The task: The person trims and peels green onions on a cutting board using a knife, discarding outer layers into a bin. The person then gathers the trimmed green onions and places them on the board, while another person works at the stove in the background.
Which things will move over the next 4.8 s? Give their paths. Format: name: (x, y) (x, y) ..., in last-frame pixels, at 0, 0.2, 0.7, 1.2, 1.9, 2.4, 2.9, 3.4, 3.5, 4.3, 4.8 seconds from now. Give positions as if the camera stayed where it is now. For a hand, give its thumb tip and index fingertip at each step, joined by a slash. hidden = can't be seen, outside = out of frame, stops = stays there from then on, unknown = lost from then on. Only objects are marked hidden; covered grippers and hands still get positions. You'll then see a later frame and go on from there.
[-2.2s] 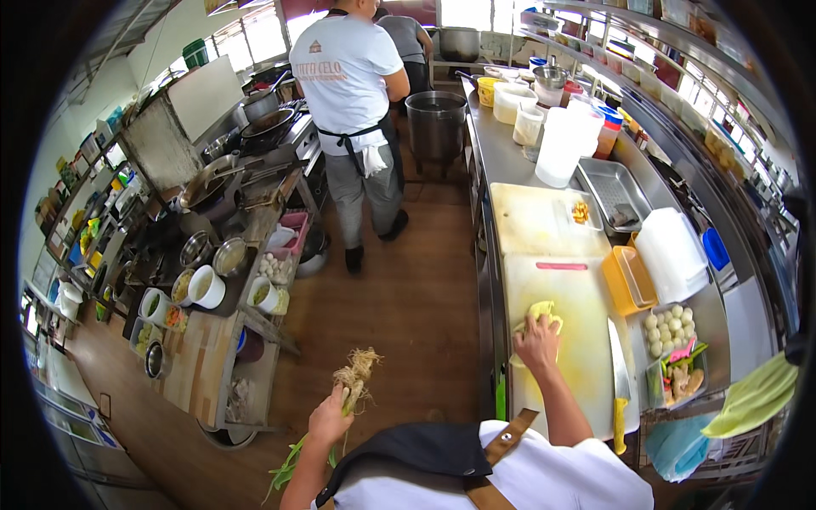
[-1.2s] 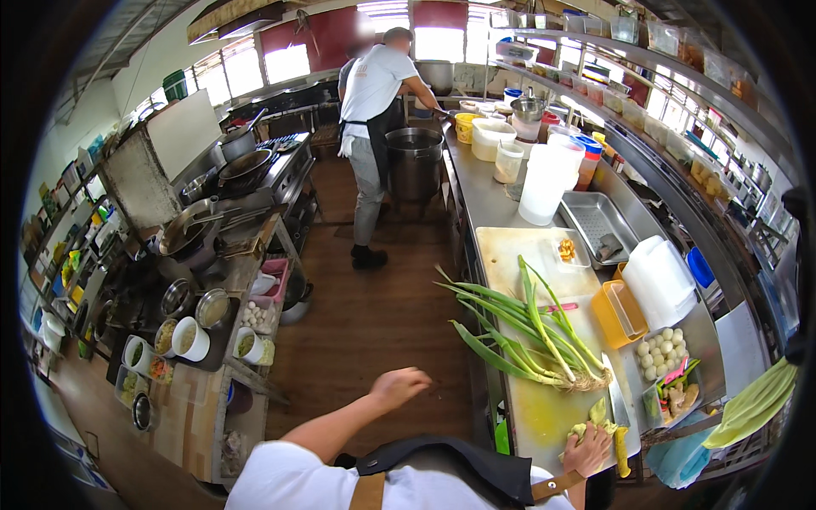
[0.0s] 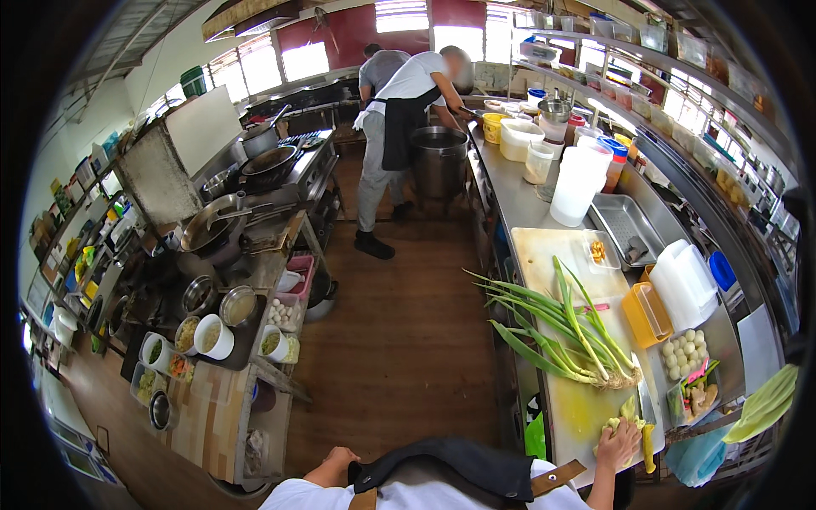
black lined trash bin: hidden hidden hidden hidden (605, 504) (605, 504) (590, 498) (581, 500) (569, 507) outside (476, 481)
left hand: (360, 459)/(355, 460) (360, 459)/(354, 459) (377, 447)/(374, 446) (362, 435)/(364, 448) (411, 439)/(404, 440) (374, 493)/(365, 488) outside outside outside outside outside/(424, 507)
right hand: (611, 431)/(624, 421) (611, 430)/(624, 420) (612, 430)/(624, 420) (611, 432)/(624, 421) (612, 431)/(625, 420) outside outside outside outside outside outside

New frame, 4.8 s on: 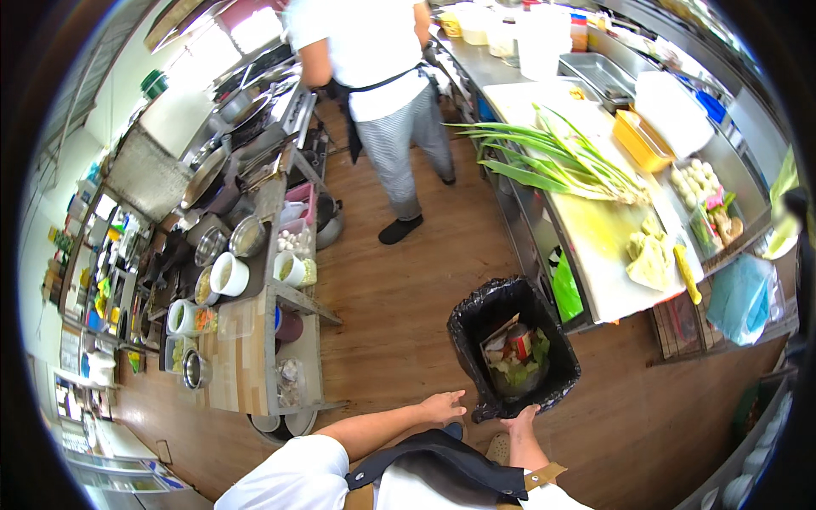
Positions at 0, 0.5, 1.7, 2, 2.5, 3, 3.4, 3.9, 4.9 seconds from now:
crumpled yellow cloth: (650, 255) (650, 255) (650, 255) (650, 255) (650, 255) (650, 255) (646, 244) (701, 190) (687, 193)
yellow-handled knife: (677, 245) (677, 245) (677, 245) (677, 245) (677, 245) (677, 245) (677, 245) (677, 245) (648, 263)
black lined trash bin: (513, 349) (487, 314) (487, 314) (487, 314) (494, 328) (506, 276) (518, 265) stops
green plastic bag: (565, 287) (565, 287) (497, 308) (464, 317) (497, 326) (515, 272) stops
left hand: (466, 412)/(464, 391) (423, 402)/(419, 387) (475, 320)/(476, 311) (462, 345)/(455, 328) (471, 362)/(462, 353) (456, 302)/(455, 283) (516, 214)/(519, 197) (567, 154)/(572, 153) (560, 232)/(572, 223)
right hand: (542, 401)/(522, 407) (650, 326)/(646, 325) (496, 303)/(491, 300) (492, 360)/(485, 345) (492, 335)/(507, 334) (537, 303)/(542, 291) (627, 259)/(636, 246) (683, 208)/(695, 194) (660, 313)/(660, 283)

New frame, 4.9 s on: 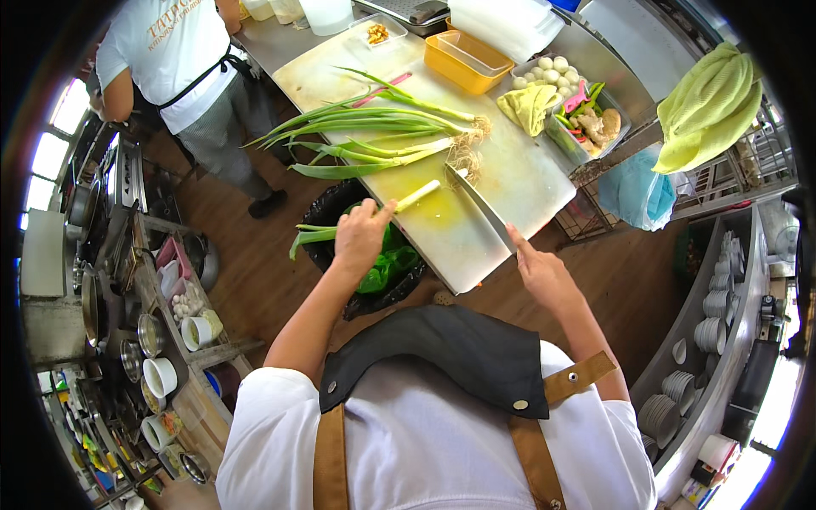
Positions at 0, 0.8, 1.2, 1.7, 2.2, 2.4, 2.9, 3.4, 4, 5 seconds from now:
yellow-handled knife: (491, 217) (536, 167) stops
single green onion: (370, 219) (294, 234) (288, 220) (339, 194) (482, 218) (500, 218) (415, 196) (443, 184) (398, 186) (443, 181)
left hand: (382, 220)/(392, 203) (307, 232)/(306, 217) (287, 191)/(288, 180) (318, 185)/(324, 184) (329, 229)/(326, 229) (337, 245)/(337, 242) (359, 193)/(371, 193) (322, 218)/(323, 220) (367, 202)/(369, 197) (345, 210)/(332, 189)
right hand: (523, 260)/(514, 228) (400, 210)/(400, 182) (298, 219)/(289, 184) (345, 202)/(338, 174) (453, 227)/(446, 217) (451, 222)/(445, 214) (403, 205)/(396, 193) (438, 188)/(433, 180) (386, 190)/(392, 182) (413, 190)/(418, 188)

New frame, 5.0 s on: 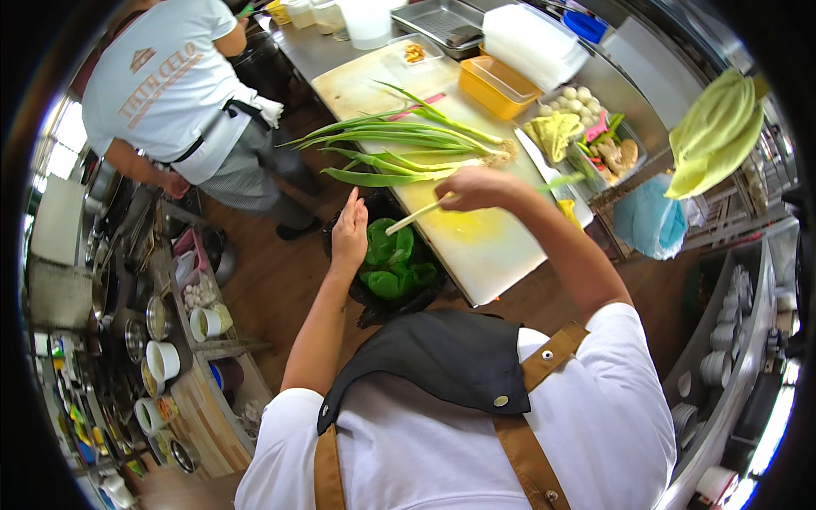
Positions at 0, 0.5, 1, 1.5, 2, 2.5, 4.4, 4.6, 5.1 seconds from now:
yellow-handled knife: (551, 178) (555, 184) (536, 245) (555, 257) (549, 253) (511, 239) (484, 219) stops
single green onion: (469, 195) (448, 216) (419, 220) (317, 195) (453, 168) (521, 148) stops
pair of green onions: hidden hidden hidden hidden (387, 175) (395, 196) (313, 234) (315, 224) (331, 208)
left hand: (369, 218)/(359, 196) (404, 246)/(408, 224) (384, 245)/(391, 227) (323, 225)/(332, 216) (443, 190)/(450, 190) (421, 203)/(428, 186) (311, 207)/(313, 195) (318, 203)/(320, 192) (297, 168)/(316, 162)
right hand: (439, 203)/(443, 202) (564, 221)/(573, 198) (562, 285)/(562, 258) (562, 307)/(570, 277) (562, 317)/(572, 287) (530, 297)/(536, 261) (304, 194)/(303, 196) (302, 182)/(301, 195) (313, 196)/(302, 192)

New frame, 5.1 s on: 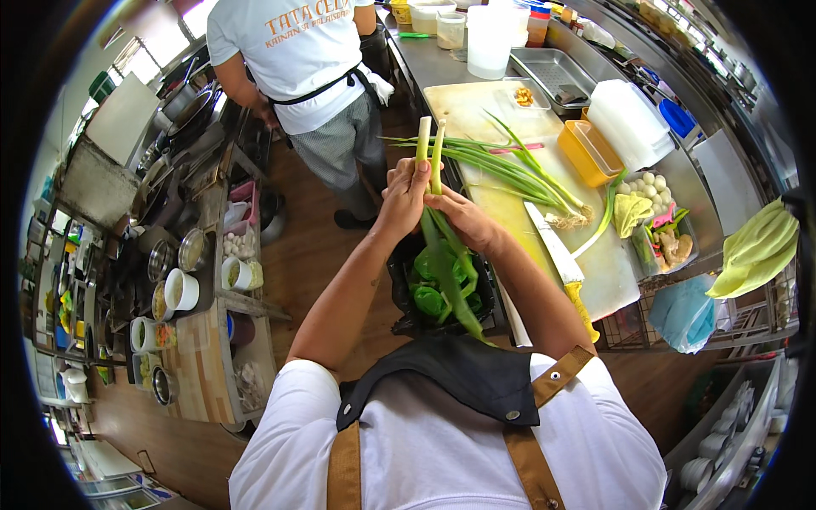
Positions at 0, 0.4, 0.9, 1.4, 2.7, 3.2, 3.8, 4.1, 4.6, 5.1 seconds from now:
pair of green onions: (432, 210) (467, 206) (478, 217) (502, 233) (523, 246) (526, 249) (504, 245) (509, 236) (514, 235) (536, 243)
left hand: (424, 163)/(436, 165) (435, 172)/(438, 166) (445, 187)/(449, 185) (413, 187)/(411, 188) (471, 215)/(469, 215) (455, 246)/(450, 234) (478, 212)/(484, 214) (490, 212)/(494, 218) (468, 208)/(475, 215) (443, 265)/(431, 265)
right hand: (428, 194)/(414, 186) (447, 190)/(438, 190) (456, 202)/(448, 199) (482, 231)/(474, 222) (503, 249)/(496, 244) (507, 244)/(501, 239) (486, 247)/(485, 234) (496, 236)/(501, 221) (500, 233)/(500, 227) (523, 236)/(516, 238)

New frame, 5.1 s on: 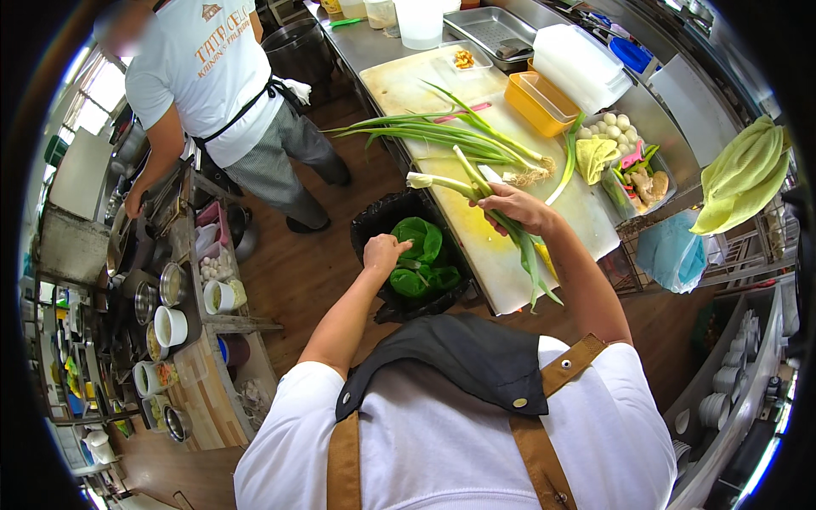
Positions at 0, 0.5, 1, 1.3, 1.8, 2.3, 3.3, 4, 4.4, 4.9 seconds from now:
yellow-handled knife: (529, 232) (529, 232) (529, 232) (529, 232) (529, 232) (529, 232) (529, 232) (529, 232) (535, 223) (548, 251)
pair of green onions: (495, 207) (486, 204) (482, 203) (488, 207) (477, 210) (455, 202) (581, 180) (596, 190) stops
left hand: (409, 246)/(397, 248) (390, 191)/(390, 187) (402, 189)/(405, 191) (394, 206)/(393, 208) (405, 252)/(407, 244) (428, 188)/(435, 185) (377, 240)/(373, 238) (516, 163)/(521, 157) (408, 225)/(412, 216) (476, 140)/(491, 135)
right hand: (479, 202)/(472, 206) (469, 202)/(467, 203) (464, 204)/(461, 204) (472, 209)/(472, 210) (459, 202)/(454, 205) (444, 191)/(434, 201) (571, 181)/(570, 172) (559, 213)/(572, 184) (536, 271)/(544, 242) (557, 294)/(557, 272)

